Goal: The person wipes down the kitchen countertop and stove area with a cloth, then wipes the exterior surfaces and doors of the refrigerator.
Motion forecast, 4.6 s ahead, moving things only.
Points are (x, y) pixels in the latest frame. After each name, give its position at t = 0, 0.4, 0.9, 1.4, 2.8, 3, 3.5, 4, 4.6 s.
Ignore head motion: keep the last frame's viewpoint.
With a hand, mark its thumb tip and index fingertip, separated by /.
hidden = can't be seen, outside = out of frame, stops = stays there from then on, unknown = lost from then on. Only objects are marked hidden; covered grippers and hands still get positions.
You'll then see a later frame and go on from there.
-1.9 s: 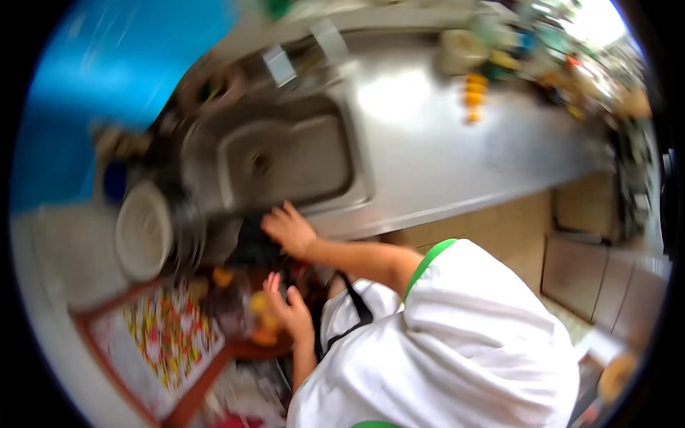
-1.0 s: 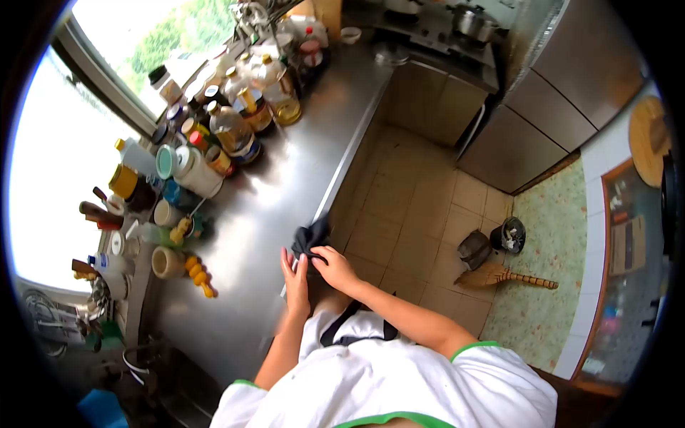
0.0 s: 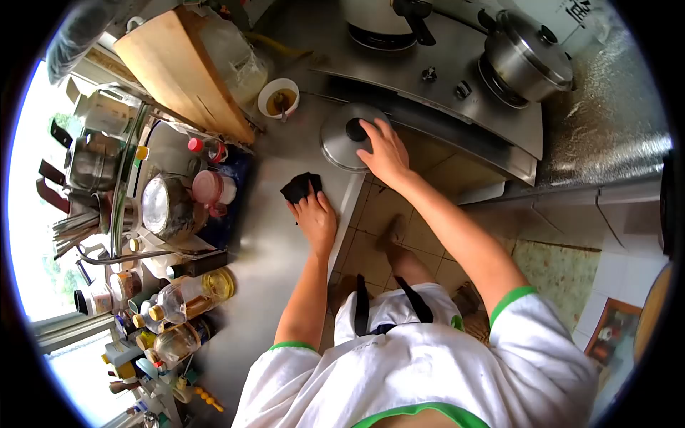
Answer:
black cleaning cloth: (301, 189) (300, 182) (353, 107) (347, 168) (485, 175) (512, 180) (540, 128) (471, 89) (438, 57)
shallow round steel pot lid: (354, 137) (373, 131) (476, 176) (412, 153) (286, 175) stops
left hand: (322, 196)/(312, 184) (316, 185)/(306, 176) (369, 114)/(360, 104) (362, 188)/(361, 181) (483, 186)/(476, 157) (482, 120)/(484, 99) (468, 89)/(454, 86) (445, 133)/(440, 139) (441, 223)/(440, 224)
right hand: (364, 150)/(364, 126) (387, 123)/(382, 103) (496, 177)/(489, 172) (426, 160)/(415, 156) (485, 176)/(475, 172) (527, 175)/(520, 169) (534, 143)/(540, 129) (471, 85)/(464, 73) (433, 51)/(431, 43)

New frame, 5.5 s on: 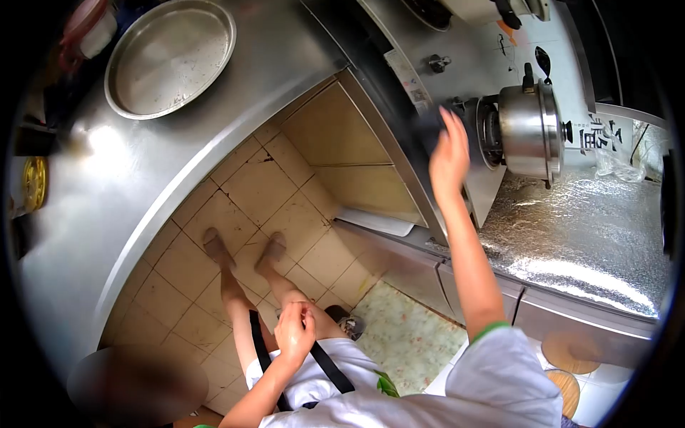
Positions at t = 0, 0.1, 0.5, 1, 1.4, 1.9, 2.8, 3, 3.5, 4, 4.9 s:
black cleaning cloth: (428, 131) (397, 62) (378, 104) (430, 271) (505, 173) (497, 179) (472, 215) (486, 178) (484, 186) (482, 203) (451, 60)
left hand: (308, 313)/(307, 310) (295, 315)/(293, 311) (289, 312)/(290, 308) (301, 316)/(301, 310) (352, 290)/(351, 281) (340, 197)/(343, 191) (384, 192)/(379, 188) (386, 196)/(380, 193) (366, 209)/(358, 205) (359, 170)/(354, 165) (287, 146)/(282, 143)
right hand: (445, 134)/(442, 114) (390, 64)/(382, 45) (385, 115)/(388, 100) (444, 259)/(447, 255) (491, 184)/(500, 171) (501, 186)/(503, 179) (469, 221)/(476, 211) (486, 181)/(488, 174) (485, 194)/(485, 189) (498, 196)/(494, 185) (459, 66)/(463, 62)

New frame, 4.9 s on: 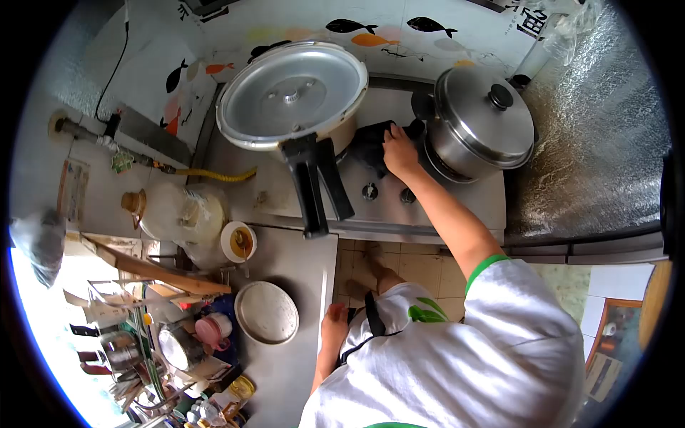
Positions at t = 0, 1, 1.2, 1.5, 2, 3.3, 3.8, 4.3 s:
black cleaning cloth: (377, 146) (388, 147) (416, 176) (470, 205) (433, 193) hidden hidden (464, 202)
left hand: (344, 310)/(343, 306) (362, 317)/(360, 311) (364, 318)/(362, 314) (371, 316)/(370, 313) (386, 297)/(384, 294) (402, 277)/(400, 279) (379, 297)/(379, 296) (360, 308)/(347, 291)
right hand: (385, 143)/(385, 133) (401, 161)/(407, 153) (442, 195)/(441, 189) (464, 219)/(479, 210) (447, 185)/(426, 166) (471, 84)/(467, 100) (508, 142)/(500, 144) (454, 216)/(464, 204)

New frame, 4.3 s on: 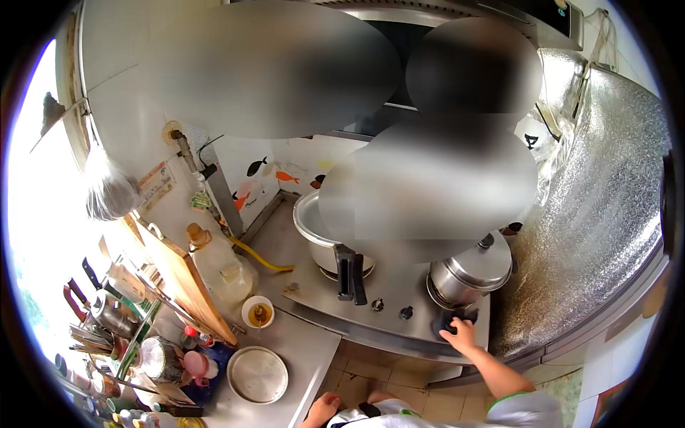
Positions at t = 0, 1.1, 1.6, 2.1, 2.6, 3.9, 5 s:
black cleaning cloth: (452, 322) (376, 280) (333, 314) (305, 270) (436, 328) (524, 350) (493, 378)
left hand: (342, 402)/(333, 388) (336, 409)/(337, 409) (334, 409)/(333, 409) outside (344, 408)/(346, 406) (530, 359)/(527, 353) (500, 377)/(492, 376)
right hand: (441, 333)/(451, 325) (365, 298)/(361, 290) (344, 313)/(340, 304) (297, 282)/(294, 270) (446, 338)/(444, 326) (558, 393)/(563, 384) (546, 386)/(545, 379)

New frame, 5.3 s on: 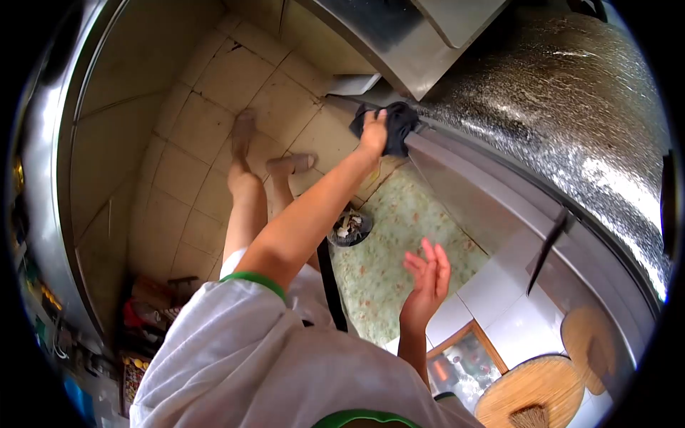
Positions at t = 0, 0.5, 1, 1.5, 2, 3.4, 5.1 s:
black cleaning cloth: (390, 127) (403, 138) (415, 157) (527, 260) (466, 208) hidden hidden
left hand: (381, 109)/(378, 111) (390, 122)/(389, 119) (425, 139)/(443, 137) (555, 234)/(562, 235) (479, 195)/(487, 197) (377, 126)/(409, 102) (261, 114)/(261, 104)
right hand: (435, 264)/(438, 246) (415, 258)/(414, 239) (416, 283)/(411, 265) (476, 298)/(473, 278) (457, 270)/(446, 246) unknown

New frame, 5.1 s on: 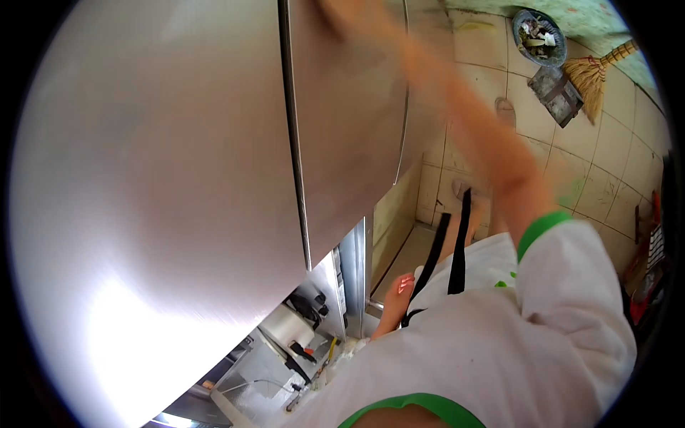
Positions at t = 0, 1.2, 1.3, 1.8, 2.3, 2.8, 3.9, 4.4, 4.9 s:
black cleaning cloth: hidden outside outside (422, 61) (358, 118) outside outside hidden hidden
right hand: (307, 25)/outside outside outside (427, 43)/(422, 40) (335, 163)/(324, 122) outside unknown

